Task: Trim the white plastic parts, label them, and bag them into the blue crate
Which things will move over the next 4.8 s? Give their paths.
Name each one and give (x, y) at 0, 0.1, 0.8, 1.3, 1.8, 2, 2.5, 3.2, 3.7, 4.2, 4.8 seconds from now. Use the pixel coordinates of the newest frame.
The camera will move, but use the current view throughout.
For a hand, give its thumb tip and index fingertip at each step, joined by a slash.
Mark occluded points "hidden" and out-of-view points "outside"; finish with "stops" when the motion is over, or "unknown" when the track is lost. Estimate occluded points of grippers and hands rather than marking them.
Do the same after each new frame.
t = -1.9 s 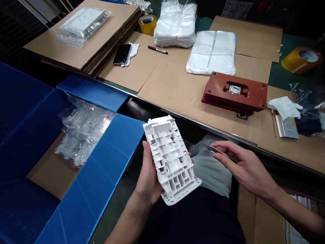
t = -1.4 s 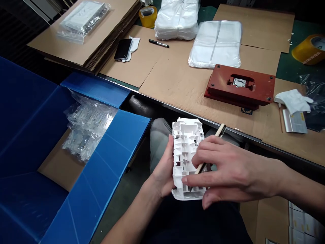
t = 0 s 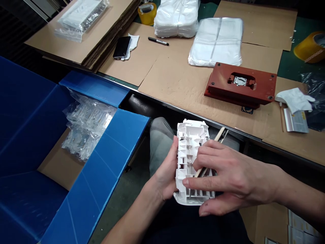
white molded plastic part: (192, 161) (192, 162) (174, 138) (172, 144) (153, 138) (147, 140) (148, 142) (150, 140) (147, 139) (140, 136) (178, 155)
cream-handled trimming knife: (211, 152) (211, 152) (210, 145) (208, 144) (216, 156) (211, 158) (209, 161) (209, 161) (207, 160) (213, 165) (224, 147)
left hand: (180, 136)/(207, 143) (180, 136)/(208, 144) (169, 135)/(173, 130) (175, 141)/(167, 131) (165, 143)/(146, 122) (166, 148)/(140, 124) (165, 151)/(137, 127) (167, 146)/(140, 127) (165, 144)/(140, 126) (163, 142)/(135, 123) (157, 135)/(180, 133)
right hand: (204, 214)/(184, 187) (203, 214)/(184, 188) (201, 147)/(194, 137) (205, 145)/(200, 140) (207, 157)/(207, 137) (201, 162)/(202, 140) (199, 163)/(201, 144) (199, 162)/(200, 144) (191, 172)/(198, 145) (200, 165)/(194, 157) (222, 148)/(217, 134)

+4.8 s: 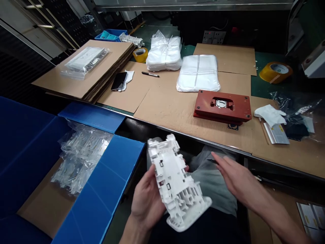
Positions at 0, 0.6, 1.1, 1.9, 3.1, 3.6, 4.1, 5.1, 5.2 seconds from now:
white molded plastic part: (174, 182) (186, 212) (188, 213) (193, 204) (188, 161) (191, 165) (195, 169) (198, 189) (198, 188)
cream-handled trimming knife: (215, 169) (222, 148) (222, 150) (208, 162) (300, 206) (316, 226) outside (225, 189) (224, 188)
metal plate with yellow strips: hidden hidden hidden hidden hidden hidden (300, 204) (200, 181) (199, 180)
left hand: (152, 164)/(175, 157) (160, 174)/(201, 189) (165, 175)/(205, 202) (173, 173)/(199, 181) (196, 172)/(181, 147) unknown
right hand: (216, 168)/(210, 153) (202, 179)/(192, 163) (202, 180)/(195, 166) (198, 163)/(197, 167) (286, 192)/(286, 192) unknown

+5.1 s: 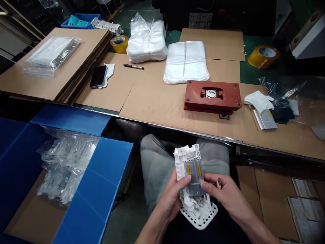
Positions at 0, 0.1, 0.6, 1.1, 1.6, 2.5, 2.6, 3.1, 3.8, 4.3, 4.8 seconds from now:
white molded plastic part: (193, 186) (193, 184) (193, 193) (187, 193) (188, 195) (189, 195) (190, 197) (190, 195) (189, 198) (185, 197) (175, 191)
cream-handled trimming knife: (218, 183) (218, 182) (213, 180) (207, 193) (206, 197) (206, 198) (206, 201) (206, 198) (205, 199) (224, 164) (242, 132)
metal plate with yellow strips: (194, 178) (194, 177) (193, 180) (188, 188) (188, 190) (189, 189) (190, 192) (190, 189) (189, 191) (185, 195) (175, 191)
left hand: (189, 175)/(181, 157) (189, 175)/(182, 158) (186, 180)/(188, 164) (198, 199)/(181, 169) (198, 204)/(184, 179) (200, 202)/(185, 179) (201, 204)/(186, 180) (200, 203)/(186, 178) (199, 207)/(185, 181) (193, 196)/(179, 173) (182, 182)/(171, 168)
right hand: (201, 184)/(193, 178) (200, 185)/(194, 180) (197, 186)/(189, 174) (193, 198)/(188, 178) (192, 198)/(187, 183) (195, 199)/(190, 183) (195, 202)/(190, 185) (195, 199)/(190, 183) (194, 201)/(190, 186) (191, 191)/(186, 181) (232, 127)/(224, 123)

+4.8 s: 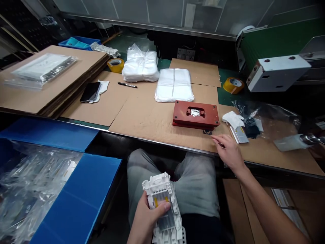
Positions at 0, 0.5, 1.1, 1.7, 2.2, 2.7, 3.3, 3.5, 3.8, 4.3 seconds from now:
white molded plastic part: (164, 210) (163, 211) (177, 207) (165, 202) (165, 203) (159, 197) stops
cream-handled trimming knife: (222, 146) (222, 150) (204, 191) (192, 222) (193, 201) (189, 215) (185, 213) (186, 211) stops
metal plate with yellow strips: (164, 209) (164, 210) (178, 207) (165, 198) (166, 201) hidden hidden hidden hidden hidden
black square adhesive label: (207, 131) (204, 139) (185, 177) (163, 208) (169, 210) (166, 202) (162, 199) stops
left hand: (170, 199)/(160, 185) (169, 200)/(162, 186) (184, 211)/(178, 187) (173, 194)/(162, 180) (174, 199)/(163, 178) (162, 198)/(158, 199) (164, 198)/(159, 202) stops
right hand: (214, 142)/(208, 139) (208, 144)/(205, 143) (188, 181)/(189, 179) (177, 226)/(161, 210) (175, 203)/(180, 208) (175, 199)/(178, 206) (170, 195)/(174, 205) (170, 194)/(174, 203) (170, 195)/(174, 205) (170, 195)/(176, 205)

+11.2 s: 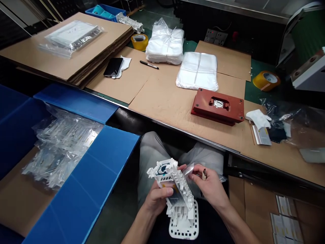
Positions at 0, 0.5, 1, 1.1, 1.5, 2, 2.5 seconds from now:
white molded plastic part: (177, 197) (170, 187) (172, 189) (175, 190) (173, 187) (178, 187) (187, 178)
cream-handled trimming knife: (205, 176) (215, 191) (225, 176) (225, 179) (231, 180) (202, 207) (206, 182)
metal plate with yellow strips: (173, 192) (170, 183) (177, 183) (184, 191) (181, 185) (179, 179) hidden
black square adhesive label: (164, 169) (163, 159) (181, 164) (196, 178) hidden hidden hidden
clear plastic bag: (189, 173) (194, 185) (220, 166) (222, 166) (207, 166) (185, 171) (182, 170)
left hand: (173, 193)/(181, 172) (173, 175)/(172, 165) (175, 187)/(172, 160) (178, 193)/(177, 158) (182, 188)/(181, 174) (171, 165)/(173, 170) (176, 181)/(178, 192)
right hand: (189, 173)/(187, 174) (203, 168)/(201, 178) (209, 168)/(203, 164) (209, 173)/(199, 168) (211, 190)/(213, 198) (189, 215)/(183, 195) (193, 180)/(189, 178)

